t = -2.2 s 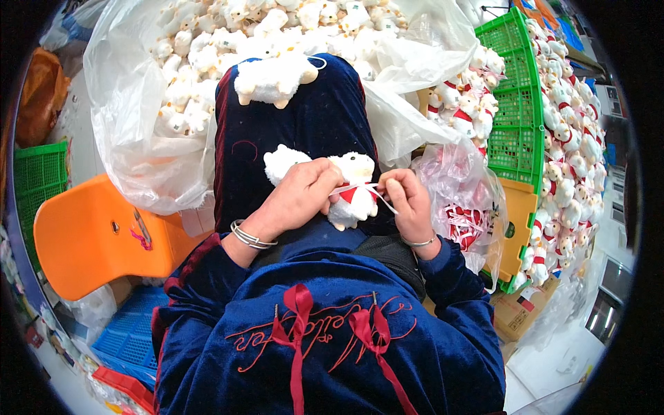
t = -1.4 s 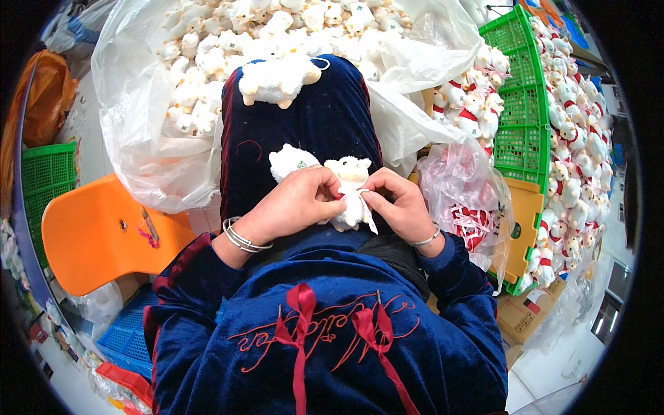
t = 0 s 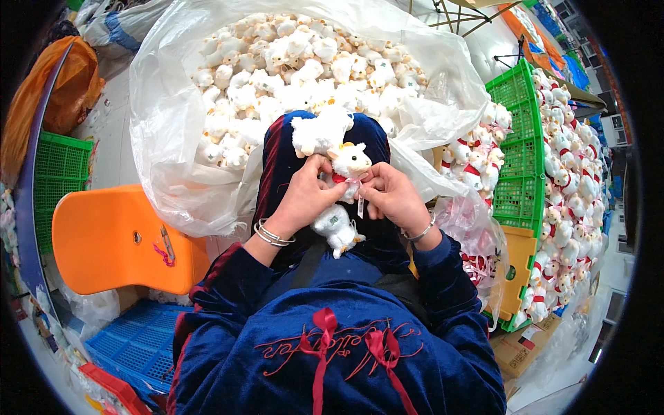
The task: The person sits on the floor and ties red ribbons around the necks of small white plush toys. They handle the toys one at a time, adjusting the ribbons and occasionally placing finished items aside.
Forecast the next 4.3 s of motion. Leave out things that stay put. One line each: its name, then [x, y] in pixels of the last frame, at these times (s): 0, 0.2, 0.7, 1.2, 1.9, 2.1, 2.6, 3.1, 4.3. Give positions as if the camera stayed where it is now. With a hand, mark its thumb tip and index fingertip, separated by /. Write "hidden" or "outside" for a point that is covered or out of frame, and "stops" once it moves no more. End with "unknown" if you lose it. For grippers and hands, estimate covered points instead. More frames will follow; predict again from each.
small white plush sheep: [349, 170] [343, 171] [341, 168] [340, 166] [340, 164] [340, 163] [340, 162] [342, 164] [460, 162]
red neck ribbon with pale ties: [345, 182] [340, 183] [344, 181] [343, 178] [341, 175] [343, 174] [342, 172] [344, 171] [457, 174]
left hand: [345, 186]/[329, 173] [330, 189]/[319, 169] [343, 184]/[337, 182] [336, 172]/[334, 177] [330, 165]/[330, 173] [337, 171]/[332, 177] [334, 168]/[331, 175] [321, 163]/[325, 172] [335, 180]/[336, 153]
right hand: [359, 190]/[361, 184] [360, 187]/[359, 179] [355, 178]/[352, 177] [352, 169]/[351, 170] [354, 162]/[349, 168] [353, 163]/[350, 170] [353, 160]/[350, 168] [374, 157]/[364, 167] [444, 174]/[464, 157]

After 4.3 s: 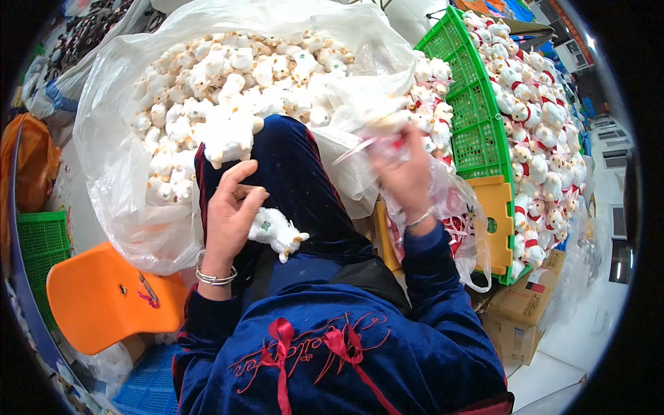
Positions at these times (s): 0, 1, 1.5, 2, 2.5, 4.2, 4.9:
small white plush sheep: [275, 230] [266, 228] [279, 222] [307, 207] [310, 215] [328, 220] [319, 229]
small white plush sheep: [230, 135] [230, 135] [232, 132] [264, 204] [260, 196] stops
left hand: [258, 190]/[253, 163] [227, 190]/[235, 186] [229, 144]/[213, 117] [278, 239]/[279, 189] [312, 229]/[304, 206] [322, 232]/[327, 203] [312, 238]/[319, 206]
right hand: [371, 148]/[390, 123] [293, 247]/[281, 218] [310, 238]/[304, 209] [332, 225]/[330, 199] [339, 206]/[349, 176] [463, 167]/[459, 169] [434, 236]/[435, 236]

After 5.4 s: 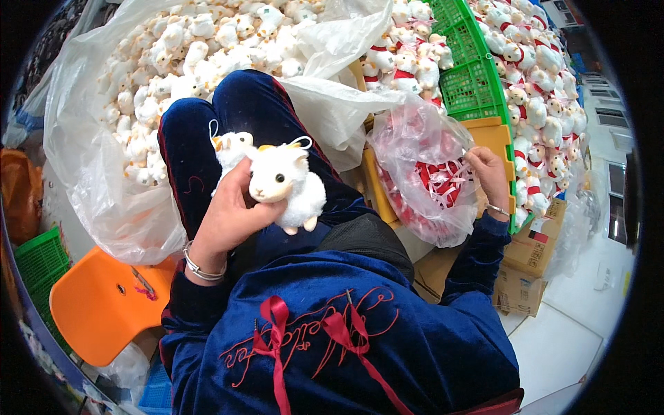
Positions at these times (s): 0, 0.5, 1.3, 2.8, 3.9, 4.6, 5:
small white plush sheep: [287, 187] [281, 223] [269, 205] [283, 207] [318, 222] [318, 217] [314, 208]
red neck ribbon with pale ties: [456, 166] [349, 162] [312, 182] [311, 195] [285, 208] hidden hidden
left hand: [285, 202]/[287, 160] [271, 237]/[301, 166] [241, 204]/[288, 166] [260, 203]/[293, 162] [295, 214]/[300, 204] [297, 217]/[291, 209] [296, 224]/[292, 214]
right hand: [468, 155]/[466, 159] [473, 97]/[454, 121] [399, 85]/[394, 106] [309, 211]/[307, 207] [322, 246]/[305, 204] [322, 235]/[304, 196] [316, 228]/[311, 193]

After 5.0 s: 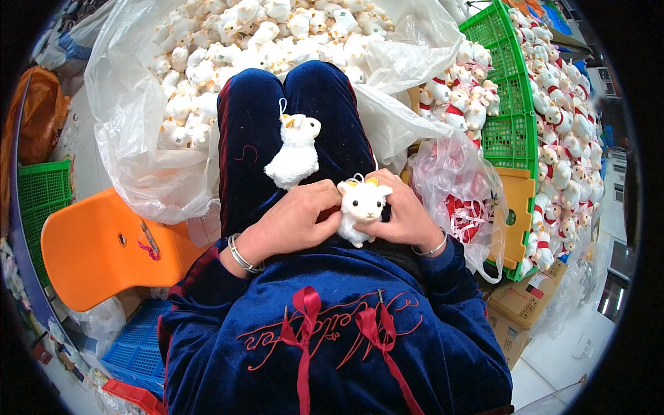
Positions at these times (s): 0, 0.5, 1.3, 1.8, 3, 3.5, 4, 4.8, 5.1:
small white plush sheep: [360, 209] [347, 196] [346, 190] [340, 188] [346, 189] [347, 189] stops
red neck ribbon with pale ties: hidden [324, 198] [368, 193] [365, 191] [344, 181] [347, 178] [347, 183] [347, 178] [346, 177]
left hand: [340, 220]/[338, 210] [346, 206]/[346, 187] [334, 205]/[329, 207] [331, 194]/[321, 193] [342, 187]/[337, 183] [338, 177]/[349, 184] [351, 190]/[355, 182] [352, 188]/[353, 182] [351, 188]/[349, 185]
right hand: [357, 229]/[360, 195] [371, 206]/[360, 193] [360, 198]/[364, 194] [356, 193]/[361, 188] [350, 186]/[352, 180] [356, 192]/[356, 186] [347, 190]/[342, 179] [359, 180]/[359, 172] [360, 180]/[360, 174]

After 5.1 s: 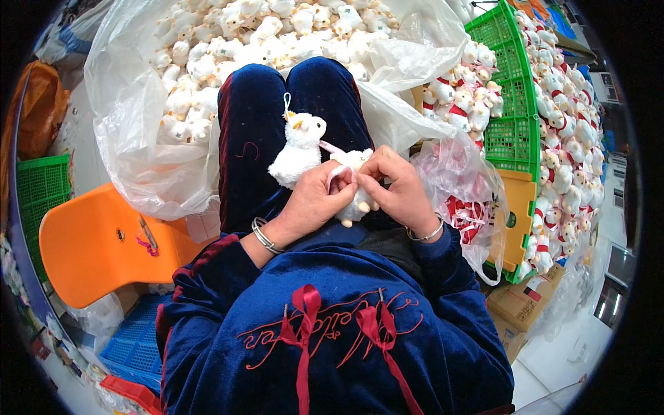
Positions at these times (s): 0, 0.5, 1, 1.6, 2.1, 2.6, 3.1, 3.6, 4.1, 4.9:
red neck ribbon with pale ties: [349, 176] [356, 174] [355, 179] [339, 140] [359, 188] [358, 188] [360, 184] stops
left hand: [354, 188]/[352, 184] [353, 183]/[354, 182] [347, 189]/[347, 182] [358, 205]/[371, 194] [346, 192]/[349, 181] [344, 190]/[340, 184] [346, 187]/[340, 178] [349, 186]/[344, 175] [349, 188]/[345, 177] [352, 191]/[346, 180]
right hand: [363, 180]/[363, 174] [373, 177]/[371, 171] [365, 180]/[367, 170] [359, 189]/[358, 182] [354, 192]/[358, 184] [367, 167]/[364, 179] [367, 170]/[372, 170] [363, 175]/[366, 167] [373, 193]/[377, 187] [370, 166]/[364, 184]

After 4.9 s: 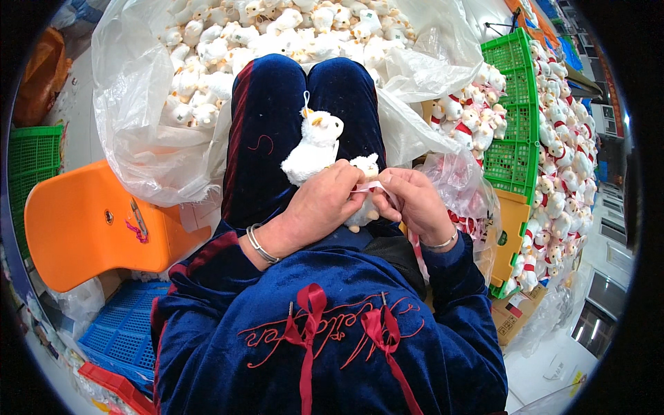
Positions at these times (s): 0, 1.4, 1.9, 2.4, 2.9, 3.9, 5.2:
right hand: [384, 174]/[375, 190] [383, 192]/[385, 192] [380, 197]/[377, 188] [384, 203]/[385, 195] [383, 186]/[388, 185] [386, 190]/[388, 183] [384, 209]/[375, 199]

